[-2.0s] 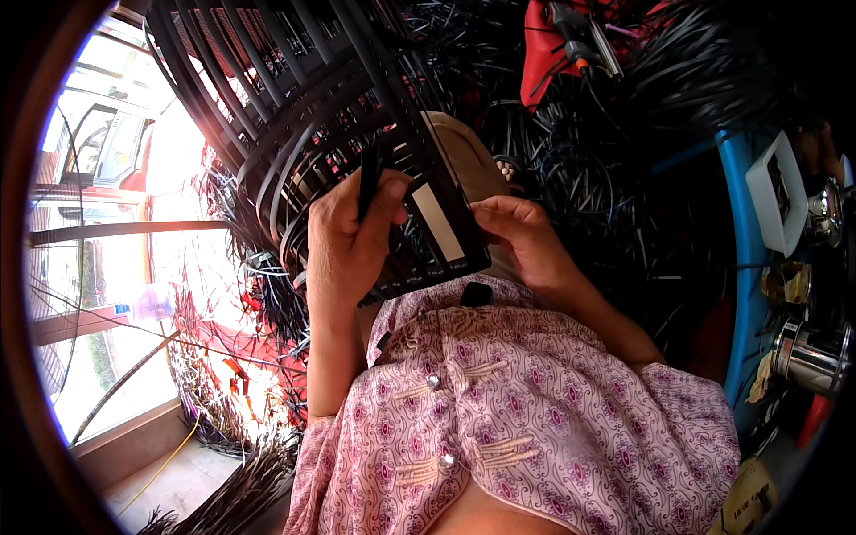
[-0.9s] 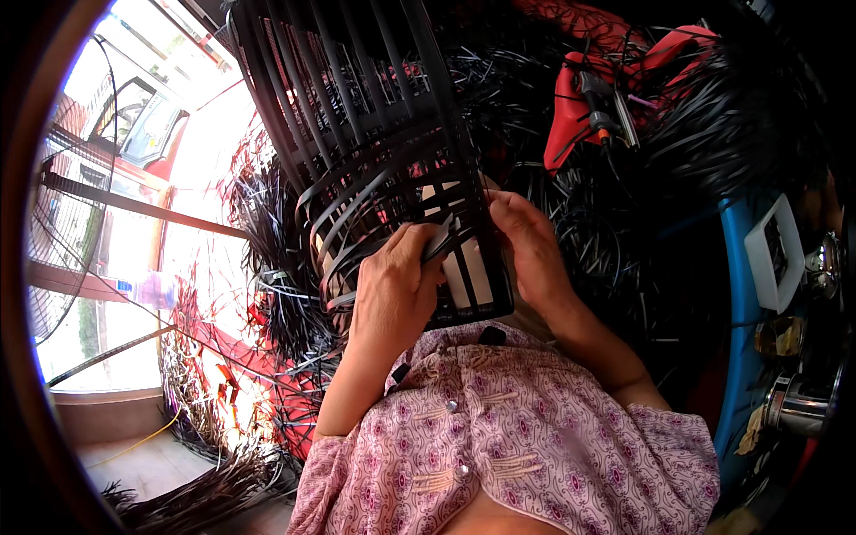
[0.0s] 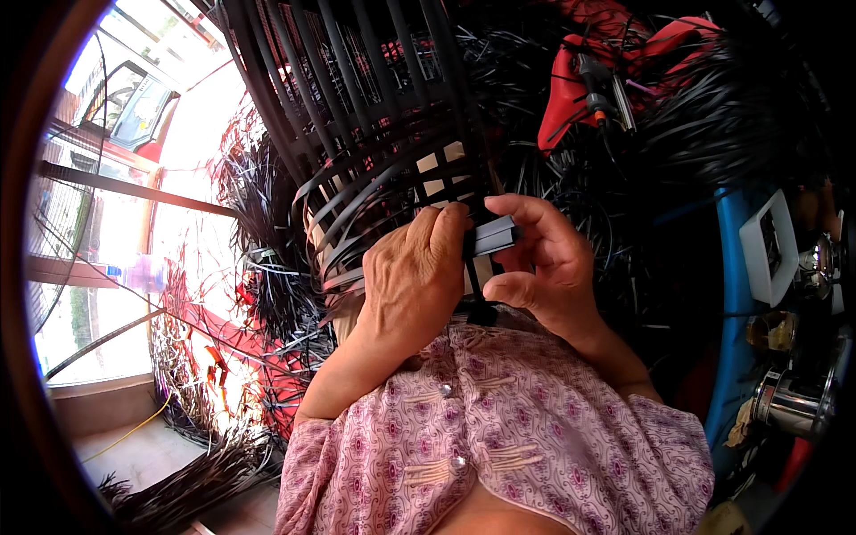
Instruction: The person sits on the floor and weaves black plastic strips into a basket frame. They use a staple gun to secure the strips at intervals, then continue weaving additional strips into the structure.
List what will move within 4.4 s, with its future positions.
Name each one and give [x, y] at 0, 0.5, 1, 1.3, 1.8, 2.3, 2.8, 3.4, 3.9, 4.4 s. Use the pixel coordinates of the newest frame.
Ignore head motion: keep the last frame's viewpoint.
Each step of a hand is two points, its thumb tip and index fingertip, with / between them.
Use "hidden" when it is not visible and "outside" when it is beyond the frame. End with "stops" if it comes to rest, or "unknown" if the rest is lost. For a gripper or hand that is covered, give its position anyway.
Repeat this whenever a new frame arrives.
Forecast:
black woven basket frame: [372, 140] [388, 166] stops
bunch of short black plastic strips: [487, 238] [482, 267] [504, 222] [461, 184] [478, 186] [463, 188] [481, 203] [433, 208] [467, 226] [454, 223]
left hand: [452, 246]/[460, 215] [477, 300]/[473, 256] [474, 237]/[493, 260] [437, 201]/[475, 222] [459, 212]/[487, 221] [446, 213]/[467, 233] [457, 223]/[471, 249] [454, 251]/[458, 255] [483, 260]/[478, 265] [475, 262]/[477, 288]
right hand: [483, 286]/[490, 207] [533, 245]/[525, 239] [513, 249]/[510, 187] [511, 261]/[531, 223] [459, 279]/[461, 254] [507, 272]/[511, 254] [529, 227]/[527, 205] [515, 249]/[508, 227] [527, 244]/[523, 237] [529, 253]/[519, 227]

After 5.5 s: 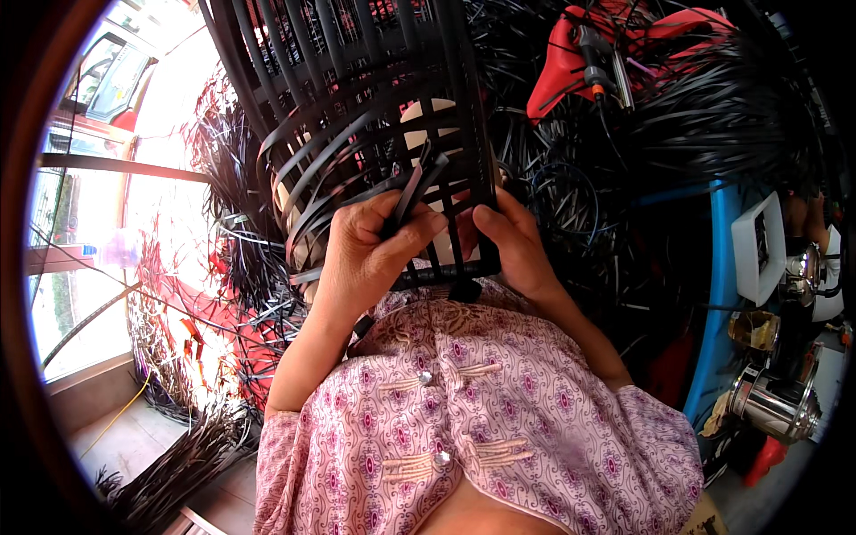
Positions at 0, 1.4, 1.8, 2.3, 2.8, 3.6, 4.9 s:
black woven basket frame: [368, 118] [398, 48] [403, 22] [386, 40] [391, 56] [390, 69] [393, 74]
bunch of short black plastic strips: [411, 198] [457, 119] [440, 150] [431, 166] [454, 106] [474, 93] [482, 93]
gray and red staple gun: [594, 53] [594, 53] [598, 49] [601, 40] [665, 116] [644, 206] [652, 206]
left hand: [433, 219]/[425, 228] [471, 139]/[444, 151] [461, 159]/[444, 144] [439, 181]/[434, 146] [459, 134]/[436, 137] [462, 123]/[432, 137] [469, 124]/[439, 137]
right hand: [482, 206]/[455, 200] [564, 97]/[536, 104] [586, 58]/[600, 54] [599, 50]/[608, 43] [652, 160]/[675, 126] [646, 215]/[645, 155] [640, 209]/[648, 152]

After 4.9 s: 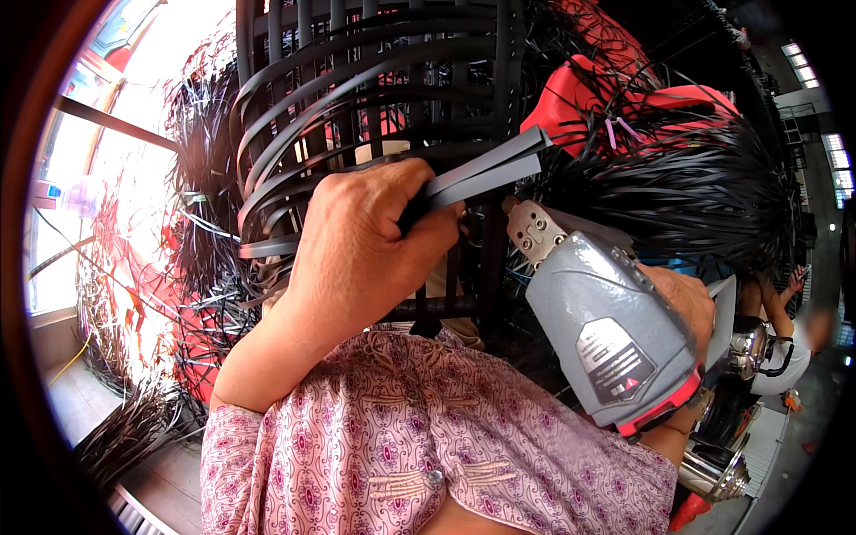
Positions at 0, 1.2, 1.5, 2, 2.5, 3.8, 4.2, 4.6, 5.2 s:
black woven basket frame: [381, 127] [380, 128] [372, 118] [366, 136] stops
bunch of short black plastic strips: [471, 175] [478, 176] [455, 172] [137, 180] [484, 210] [422, 138] [414, 149] [451, 169] [457, 178]
gray and red staple gun: [609, 321] [593, 330] [613, 322] [673, 278] [668, 283] [648, 277] stops
left hand: [449, 206]/[414, 214] [450, 205]/[416, 207] [450, 202]/[417, 201] [169, 195]/[288, 194] [488, 242]/[452, 219] [447, 185]/[455, 211] [452, 223]/[450, 216] [477, 237]/[464, 225] [472, 236]/[466, 239]
right hand: [596, 314]/[621, 268] [587, 333]/[609, 278] [623, 341]/[626, 286] [634, 330]/[677, 286] [631, 326]/[665, 292] [605, 330]/[668, 277] [608, 326]/[655, 280] [609, 327]/[649, 286] [609, 326]/[650, 286]

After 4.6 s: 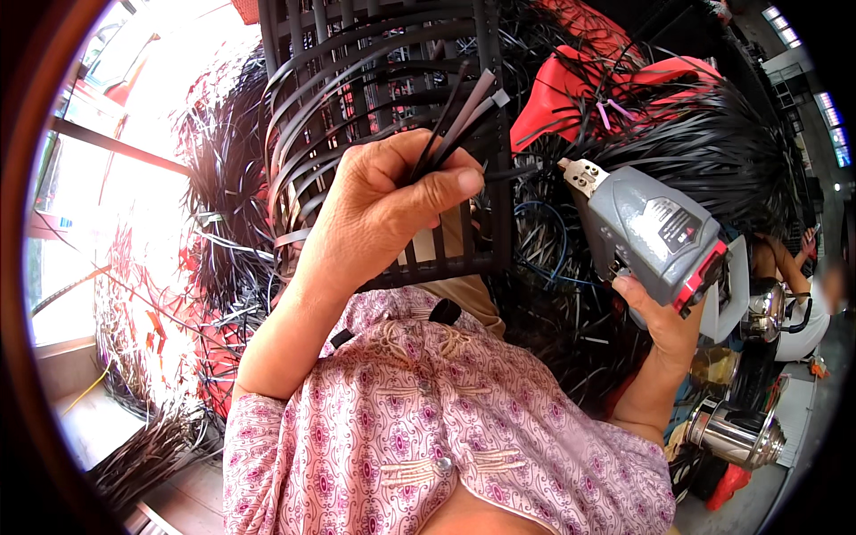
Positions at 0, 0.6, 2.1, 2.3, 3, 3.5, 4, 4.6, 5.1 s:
bunch of short black plastic strips: [452, 127] [458, 136] [487, 144] [482, 139] [496, 139] [493, 139] [491, 133] [465, 102] [314, 71]
gray and red staple gun: [649, 233] [648, 233] [620, 253] [613, 254] [609, 248] [606, 244] [666, 241] [645, 245] [634, 239]
left hand: [480, 178]/[469, 176] [476, 181]/[473, 190] [468, 173]/[439, 153] [468, 168]/[441, 149] [468, 164]/[443, 150] [468, 164]/[444, 150] [466, 156]/[449, 136] [449, 140]/[445, 131] [399, 115]/[401, 99]
right hand: [622, 279]/[654, 236] [622, 281]/[655, 237] [618, 242]/[609, 223] [614, 243]/[609, 227] [604, 244]/[613, 211] [605, 259]/[609, 198] [626, 284]/[654, 231] [623, 288]/[650, 244] [611, 284]/[640, 245]

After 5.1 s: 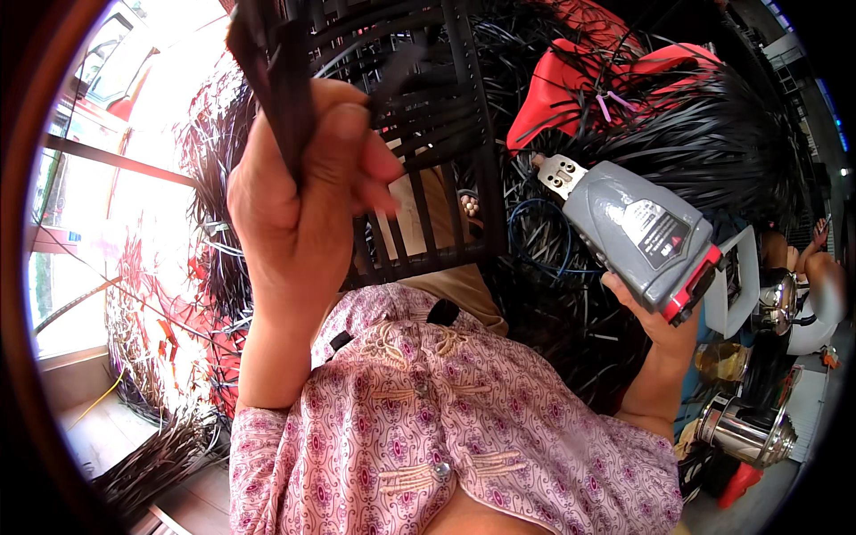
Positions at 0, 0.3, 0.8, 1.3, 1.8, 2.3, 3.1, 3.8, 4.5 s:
black woven basket frame: [374, 107] [374, 107] [375, 109] [371, 109] [367, 110] [368, 111] [357, 93] [357, 93] [374, 112]
bunch of short black plastic strips: [284, 87] [424, 124] [483, 148] [483, 146] [483, 144] [485, 144] [292, 83] [411, 128] [451, 137]
gray and red staple gun: [634, 234] [628, 234] [611, 254] [598, 242] [597, 239] [586, 240] [643, 232] [639, 235] [632, 263]
left hand: [368, 122]/[370, 105] [464, 174]/[451, 159] [452, 177]/[437, 157] unknown
right hand: [612, 282]/[642, 241] [613, 284]/[640, 242] [612, 245]/[593, 221] [637, 214]/[591, 203] [629, 225]/[591, 207] [599, 256]/[588, 205] [615, 273]/[635, 254] [609, 278]/[633, 254] [611, 288]/[631, 250]

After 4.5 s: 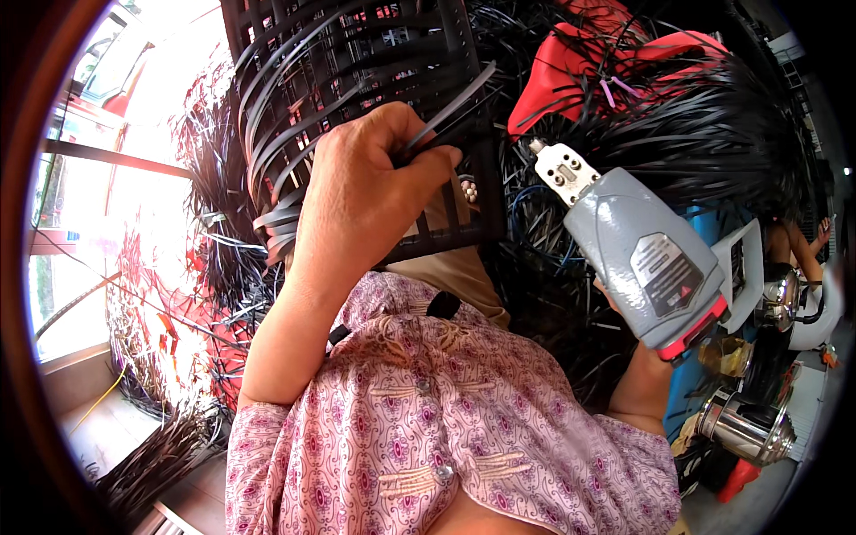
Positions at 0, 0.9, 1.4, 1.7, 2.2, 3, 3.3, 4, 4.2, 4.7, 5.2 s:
bunch of short black plastic strips: [444, 120] [461, 128] [466, 131] [437, 104] [255, 97] [470, 112] [482, 116] [490, 118] [492, 117] [495, 118] [464, 101]
gray and red staple gun: [638, 254] [586, 249] [586, 243] [563, 239] [653, 207] [619, 242] [617, 241] [604, 233] [604, 228] [598, 225] [660, 222]
left hand: [443, 155]/[415, 163] [437, 159]/[417, 163] [443, 150]/[416, 158] [435, 128]/[417, 145] [327, 110]/[323, 82] [450, 144]/[437, 134] [461, 141]/[437, 133] [462, 143]/[440, 128] [463, 142]/[440, 128] [461, 144]/[442, 130] [449, 120]/[447, 112]
right hand: [616, 280]/[637, 240] [579, 263]/[592, 218] [579, 257]/[588, 212] [572, 256]/[584, 206] [609, 255]/[635, 220] [618, 254]/[623, 215] [610, 238]/[578, 228] [591, 216]/[565, 199] [599, 213]/[576, 186] [599, 231]/[585, 191] [620, 269]/[645, 221]

